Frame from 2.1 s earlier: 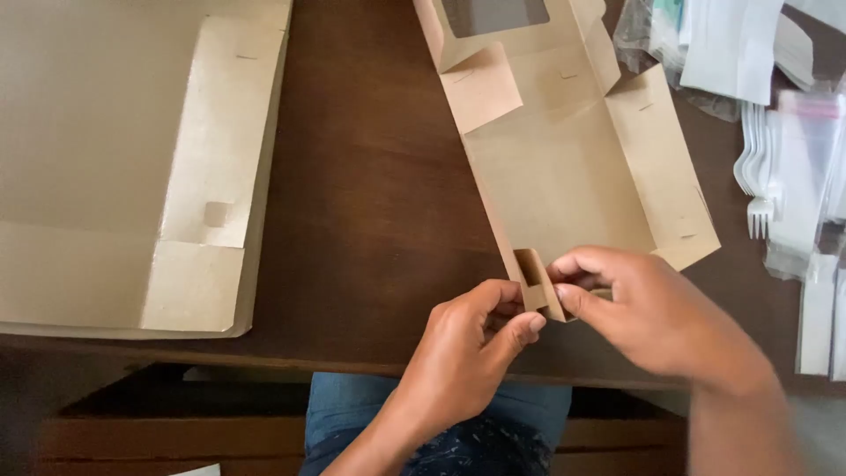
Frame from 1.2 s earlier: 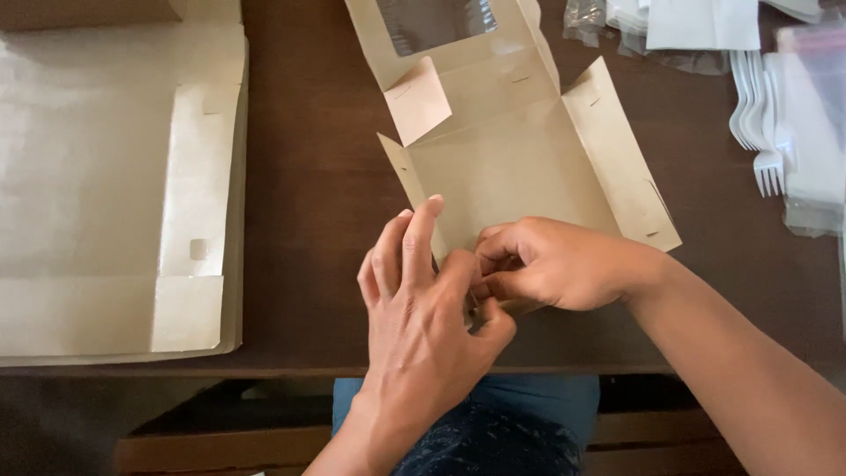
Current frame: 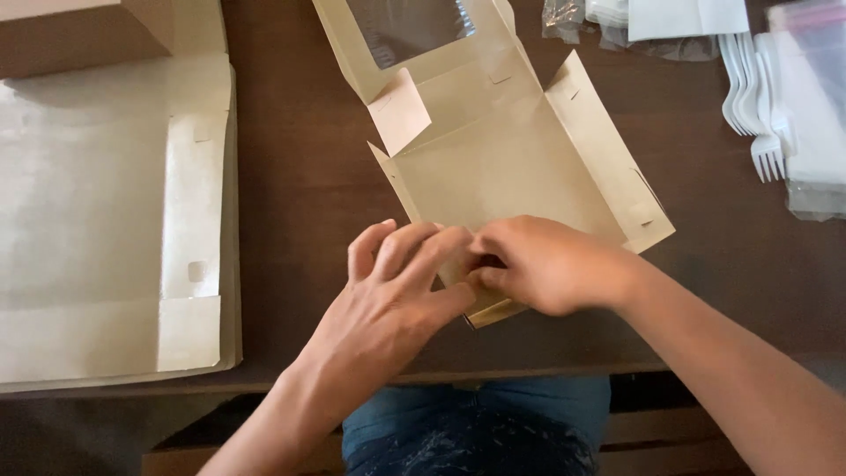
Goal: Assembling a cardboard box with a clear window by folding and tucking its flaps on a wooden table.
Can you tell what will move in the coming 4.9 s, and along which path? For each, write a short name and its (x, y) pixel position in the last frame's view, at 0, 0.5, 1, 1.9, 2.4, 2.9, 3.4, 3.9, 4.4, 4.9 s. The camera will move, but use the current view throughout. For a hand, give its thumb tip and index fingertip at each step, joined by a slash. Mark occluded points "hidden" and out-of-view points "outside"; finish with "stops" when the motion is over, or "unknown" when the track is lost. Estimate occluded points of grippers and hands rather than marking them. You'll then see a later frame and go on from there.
brown cardboard box with clear window: (481, 143) (489, 147) (483, 155) (434, 164) (429, 162) (415, 167) (402, 178) (440, 179) (448, 173) (455, 164)
left hand: (433, 302)/(463, 301) (431, 302)/(440, 317) (355, 320)/(428, 251) (373, 344)/(346, 322) (374, 341)/(347, 325) (370, 344)/(345, 322) (365, 346)/(340, 324) (370, 345)/(348, 327) (372, 344)/(352, 324) (376, 364)/(372, 374)
right hand: (478, 276)/(495, 287) (604, 312)/(610, 267) (568, 316)/(566, 307) (349, 288)/(349, 296) (341, 280)/(361, 296) (336, 288)/(352, 301) (327, 285)/(354, 303) (338, 278)/(367, 295) (340, 316)/(372, 284) (390, 312)/(317, 279)

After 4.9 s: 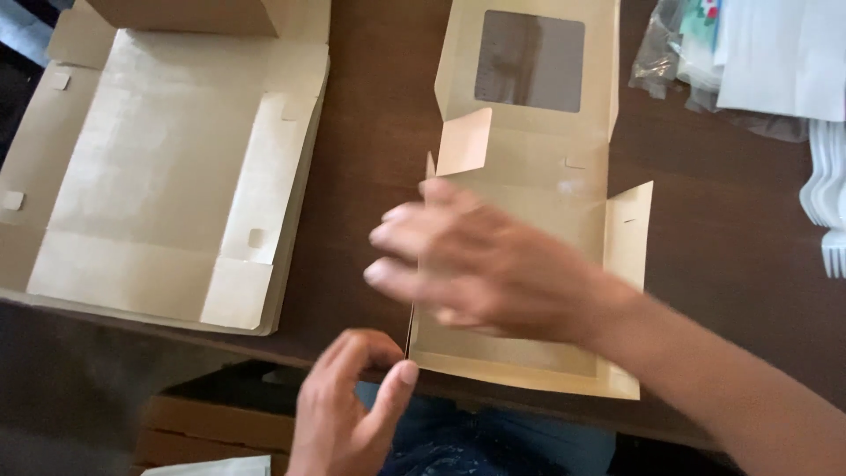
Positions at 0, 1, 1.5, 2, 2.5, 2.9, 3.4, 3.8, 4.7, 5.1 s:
brown cardboard box with clear window: (524, 192) (518, 205) (525, 195) (541, 188) (542, 199) (538, 202) (538, 198) (538, 196) (537, 203) (536, 207)
left hand: (408, 364)/(398, 372) (416, 184)/(411, 184) (415, 183)/(415, 188) (420, 178)/(422, 188) (415, 179)/(425, 190) (412, 180)/(422, 188) (412, 180)/(424, 189) (407, 181)/(425, 190) (417, 194)/(431, 203) (416, 195)/(427, 200)
right hand: (427, 317)/(375, 270) (476, 134)/(480, 142) (466, 191)/(464, 187) (459, 182)/(454, 186) (451, 198)/(444, 192) (442, 184)/(446, 189) (444, 190)/(453, 178) (436, 190)/(447, 178) (420, 193)/(438, 191) (437, 202)/(443, 186)

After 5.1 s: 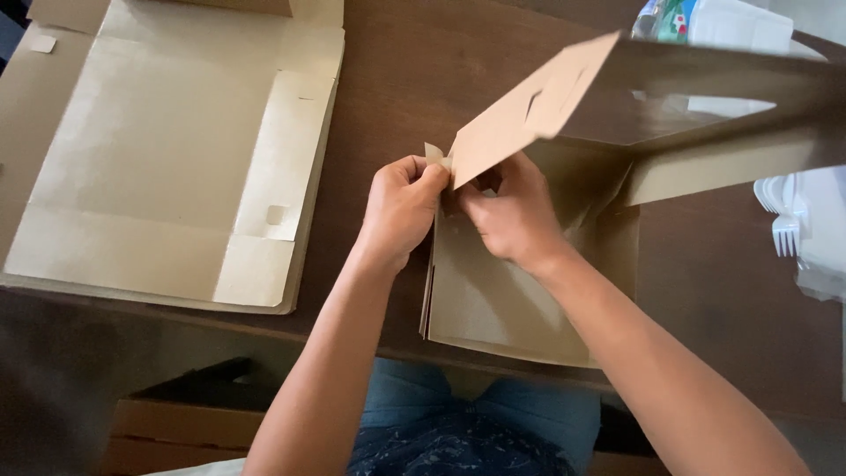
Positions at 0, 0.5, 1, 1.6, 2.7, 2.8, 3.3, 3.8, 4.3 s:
left hand: (439, 179)/(448, 184) (442, 176)/(449, 182) (438, 177)/(447, 186) (445, 175)/(454, 182) (442, 172)/(447, 186) (445, 171)/(448, 185) (448, 168)/(452, 180) stops
right hand: (463, 185)/(468, 170) (467, 183)/(467, 177) (469, 173)/(471, 147) (470, 163)/(470, 149) (466, 177)/(474, 172) (470, 179)/(476, 174) (472, 174)/(479, 155) (479, 165)/(482, 147) (471, 166)/(478, 154)

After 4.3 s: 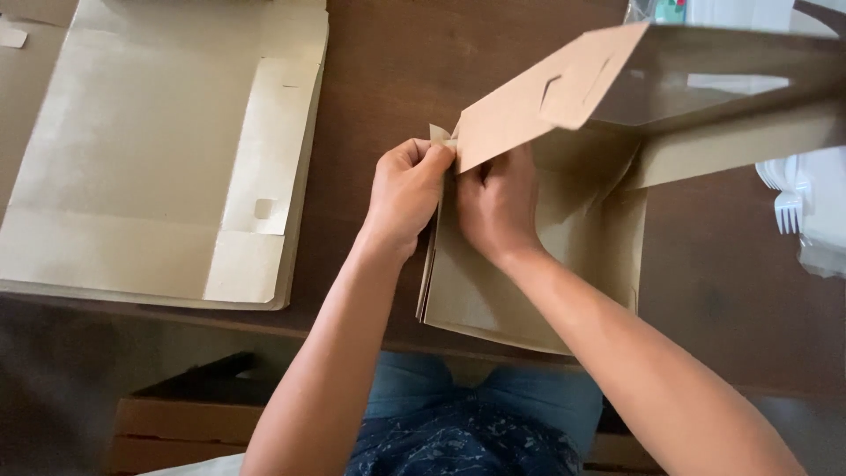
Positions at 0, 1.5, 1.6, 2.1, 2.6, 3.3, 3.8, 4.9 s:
right hand: (464, 151)/(471, 138) (469, 147)/(471, 130) (468, 146)/(470, 133) (469, 145)/(471, 139) (471, 150)/(478, 147) (466, 149)/(476, 150) (469, 162)/(475, 151) (480, 154)/(460, 168)

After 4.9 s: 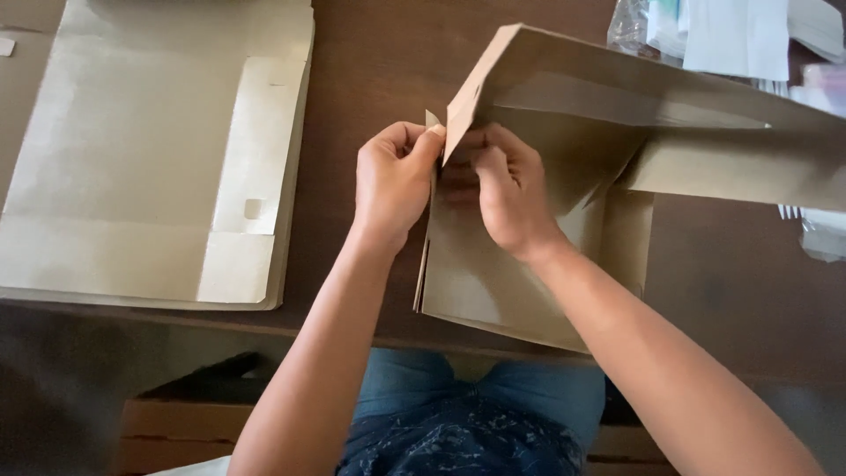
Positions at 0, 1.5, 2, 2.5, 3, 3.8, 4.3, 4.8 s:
brown cardboard box with clear window: (555, 172) (547, 162) (547, 162) (548, 161) (547, 161) (544, 161) (543, 163) (535, 163)
left hand: (438, 131)/(443, 148) (484, 151)/(475, 115) (461, 135)/(456, 132) (449, 139)/(447, 132) (457, 167)/(437, 133) (441, 155)/(431, 165) (441, 150)/(430, 160) (435, 155)/(429, 156)
right hand: (467, 149)/(448, 164) (460, 166)/(448, 154) (453, 140)/(449, 149) (458, 154)/(458, 151) (454, 153)/(445, 149) (441, 157)/(441, 163) (447, 159)/(441, 166) (451, 172)/(440, 170)

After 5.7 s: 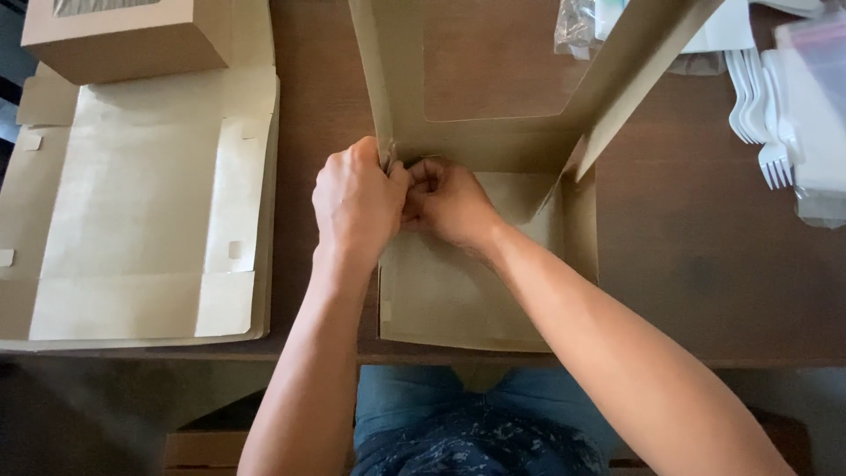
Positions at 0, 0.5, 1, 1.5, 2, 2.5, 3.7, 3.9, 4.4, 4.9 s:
brown cardboard box with clear window: (484, 172) (484, 171) (517, 171) (507, 175) (500, 162) (511, 171) (494, 179) stops
left hand: (393, 171)/(379, 178) (393, 181)/(386, 195) (424, 207)/(390, 194) (568, 166)/(570, 143) (558, 142)/(539, 157) (602, 158)/(573, 193) (576, 165)/(570, 181) (578, 162)/(567, 177) stops
right hand: (403, 194)/(399, 191) (440, 254)/(449, 247) (639, 200)/(633, 184) (631, 141)/(618, 143) (665, 83)/(709, 104) (627, 73)/(672, 127) (604, 180)/(597, 201) (607, 177)/(594, 201) (607, 185)/(585, 185) (602, 183)/(581, 183)

